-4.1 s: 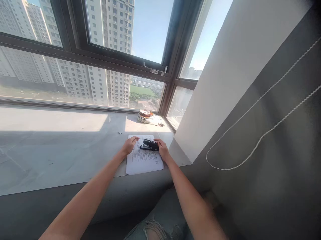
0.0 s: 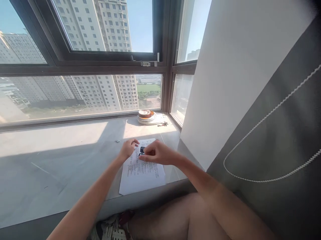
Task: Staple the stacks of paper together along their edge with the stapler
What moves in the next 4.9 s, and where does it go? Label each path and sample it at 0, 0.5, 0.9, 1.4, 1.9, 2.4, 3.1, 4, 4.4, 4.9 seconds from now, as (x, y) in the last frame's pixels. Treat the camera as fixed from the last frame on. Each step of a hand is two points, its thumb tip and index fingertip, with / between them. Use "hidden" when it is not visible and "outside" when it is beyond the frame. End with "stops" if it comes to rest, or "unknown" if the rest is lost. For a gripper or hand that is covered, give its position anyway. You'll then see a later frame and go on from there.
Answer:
black stapler with orange button: (143, 151) (148, 153) (151, 158) (154, 157) (152, 161) (156, 161) (156, 158) (153, 147) (146, 148) (154, 146)
stack of printed paper: (142, 168) (142, 168) (143, 170) (144, 170) (145, 171) (153, 171) stops
left hand: (135, 144)/(139, 145) (142, 146)/(146, 143) (145, 148)/(148, 146) (147, 148)/(149, 146) (146, 148)/(148, 144) (143, 150)/(149, 149) (140, 145)/(147, 144) (140, 142)/(145, 142) (144, 146)/(146, 144) (136, 144)/(138, 141)
right hand: (141, 161)/(157, 160) (150, 155)/(148, 149) (154, 160)/(151, 155) (157, 162)/(152, 155) (157, 163)/(154, 160) (160, 162)/(157, 157) (161, 145)/(161, 153) (156, 150)/(153, 145) (153, 151)/(148, 150) (157, 151)/(155, 147)

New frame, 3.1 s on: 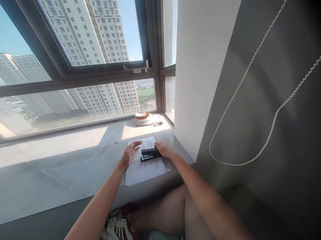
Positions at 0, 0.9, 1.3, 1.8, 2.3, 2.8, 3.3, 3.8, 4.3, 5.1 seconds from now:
black stapler with orange button: (150, 155) (146, 145) (140, 146) (148, 144) (142, 159) (146, 160) (146, 160) (146, 160) (142, 158) (145, 154)
small strip of staples: (116, 143) (116, 143) (116, 143) (116, 143) (116, 143) (116, 143) hidden hidden hidden (138, 157)
small strip of staples: hidden hidden hidden (129, 147) (137, 143) (153, 141) (166, 140) (164, 137) stops
left hand: (134, 143)/(142, 142) (134, 140)/(140, 141) (139, 144)/(141, 143) (132, 143)/(133, 141) (137, 144)/(138, 143) (143, 149)/(143, 149) (122, 140)/(123, 140) (119, 146)/(121, 142) (117, 144)/(120, 144) (139, 156)/(139, 156)
right hand: (155, 143)/(155, 150) (149, 147)/(146, 142) (146, 148)/(142, 147) (150, 148)/(148, 145) (144, 164)/(144, 161) (142, 149)/(140, 145) (165, 139)/(164, 140) (167, 138)/(164, 136) (143, 163)/(142, 152) (147, 158)/(147, 155)

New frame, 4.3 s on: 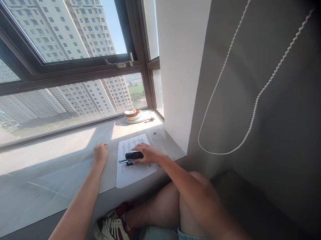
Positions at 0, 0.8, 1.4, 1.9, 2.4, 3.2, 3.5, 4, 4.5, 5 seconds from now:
black stapler with orange button: (133, 157) (136, 153) (136, 153) (137, 153) (141, 150) (137, 154) (159, 139) (157, 141) stops
left hand: (107, 145)/(109, 145) (129, 156)/(130, 155) (129, 157)/(130, 157) (129, 158)/(130, 157) (129, 158)/(131, 157) (126, 157)/(129, 151) (132, 140)/(132, 141) (138, 142)/(137, 137) (141, 143)/(140, 138) (145, 145)/(142, 139)
right hand: (134, 162)/(132, 151) (138, 157)/(138, 153) (137, 157)/(137, 152) (137, 157)/(138, 153) (140, 155)/(140, 151) (135, 158)/(136, 153) (155, 142)/(157, 139) (156, 142)/(154, 139) (156, 140)/(154, 139) (159, 141)/(155, 141)

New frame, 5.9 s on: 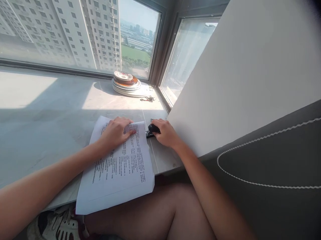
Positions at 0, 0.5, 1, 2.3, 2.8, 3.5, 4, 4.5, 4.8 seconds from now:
left hand: (136, 130)/(135, 125) (140, 142)/(146, 139) (141, 144)/(148, 141) (140, 144)/(148, 142) unknown
right hand: (156, 132)/(153, 131) (149, 126)/(149, 131) (148, 127)/(149, 132) (146, 127)/(151, 134) (146, 128)/(150, 133) (156, 122)/(156, 128) stops

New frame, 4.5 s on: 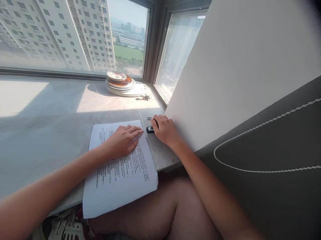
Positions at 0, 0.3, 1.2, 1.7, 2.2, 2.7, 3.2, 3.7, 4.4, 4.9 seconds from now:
black stapler with orange button: (152, 128) (152, 128) (156, 126) (152, 120) (127, 142) (111, 141) stops
stack of printed paper: (120, 167) (120, 167) (120, 167) (120, 167) (120, 167) (120, 167) (93, 171) (34, 192) (108, 164) (114, 166)
left hand: (138, 140)/(146, 133) (138, 140)/(145, 134) (138, 140)/(145, 133) (112, 115)/(116, 116) (89, 110)/(95, 111) (86, 112)/(93, 113) outside outside outside (97, 123)/(103, 121)
right hand: (152, 120)/(153, 125) (152, 120)/(154, 126) (152, 125)/(154, 123) (153, 125)/(151, 117) (126, 148)/(126, 138) (139, 124)/(140, 118) (98, 122)/(100, 115) (59, 127)/(63, 116) (124, 122)/(124, 113) (131, 116)/(126, 115)

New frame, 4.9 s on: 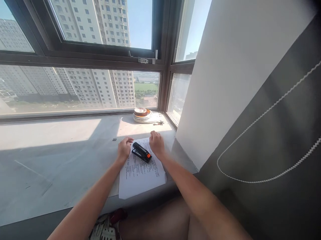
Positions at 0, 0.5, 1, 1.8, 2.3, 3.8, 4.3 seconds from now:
black stapler with orange button: (141, 152) (141, 150) (147, 150) (143, 152) (145, 152) (142, 144) (140, 153)
left hand: (130, 142)/(134, 140) (134, 141)/(137, 140) (136, 143)/(139, 141) (134, 144)/(138, 141) (131, 139)/(134, 138) (138, 141)/(140, 137) (131, 134)/(129, 131)
right hand: (151, 137)/(148, 136) (144, 153)/(141, 146) (148, 150)/(145, 145) (147, 155)/(144, 148) (152, 148)/(146, 148) (143, 150)/(137, 150) (141, 156)/(142, 149)

